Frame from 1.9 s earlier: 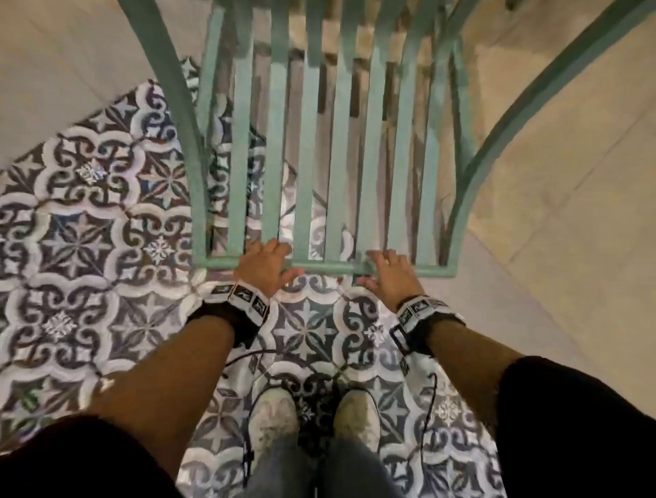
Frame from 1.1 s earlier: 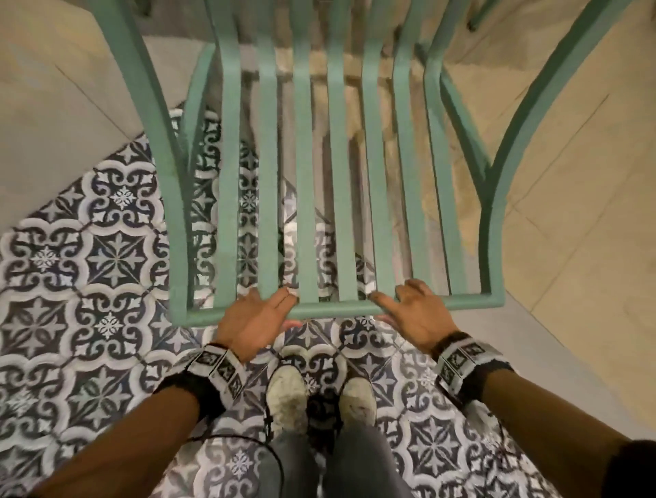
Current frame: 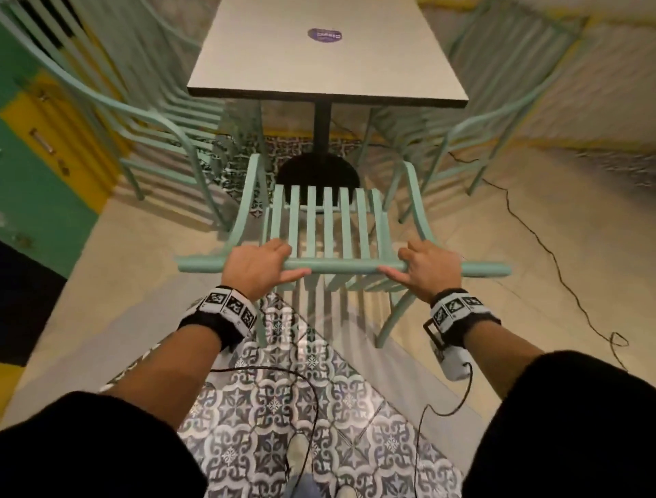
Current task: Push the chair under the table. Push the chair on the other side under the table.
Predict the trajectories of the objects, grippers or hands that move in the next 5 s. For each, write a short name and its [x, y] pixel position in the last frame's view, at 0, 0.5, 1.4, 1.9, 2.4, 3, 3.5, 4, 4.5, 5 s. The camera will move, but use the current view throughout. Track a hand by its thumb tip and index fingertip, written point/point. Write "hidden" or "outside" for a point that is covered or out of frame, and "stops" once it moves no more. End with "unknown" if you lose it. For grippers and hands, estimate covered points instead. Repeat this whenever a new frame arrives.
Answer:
green slatted armchair: [328, 241] [332, 220] [318, 214] stops
green slatted armchair: [461, 113] [461, 113] [461, 113] [461, 113] [461, 113] [488, 94] [512, 89] [488, 82] [480, 72] [492, 67]
left hand: [311, 271]/[283, 259] [329, 210]/[300, 212] [450, 245]/[438, 245] [539, 213]/[537, 216] [527, 110]/[514, 105] [508, 112]/[490, 120] [533, 122]/[511, 127] [478, 113]/[459, 117] [465, 108]/[449, 111] [468, 108]/[456, 104]
right hand: [381, 266]/[402, 267] [380, 202]/[405, 221] [472, 244]/[470, 238] [596, 228]/[587, 229] [561, 100]/[556, 91] [519, 104]/[534, 99] [534, 117]/[542, 120] [482, 106]/[489, 111] [470, 101]/[487, 99] [474, 104]/[473, 97]

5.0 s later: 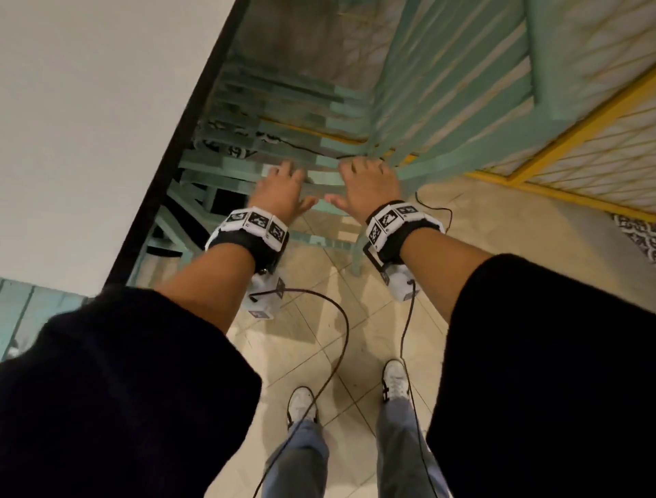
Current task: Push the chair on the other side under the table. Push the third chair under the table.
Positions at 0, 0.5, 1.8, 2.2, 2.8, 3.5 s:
green slatted armchair: [354, 128] [373, 93] stops

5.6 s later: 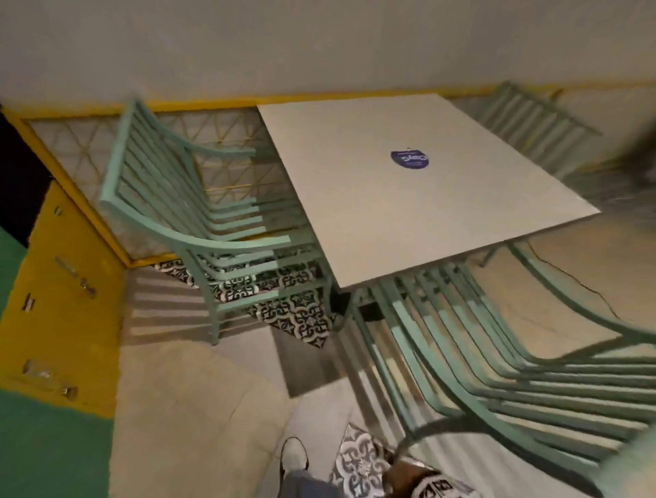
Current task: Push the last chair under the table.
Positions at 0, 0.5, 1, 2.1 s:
green slatted armchair: [502, 370] [502, 370] [502, 370] [511, 343]

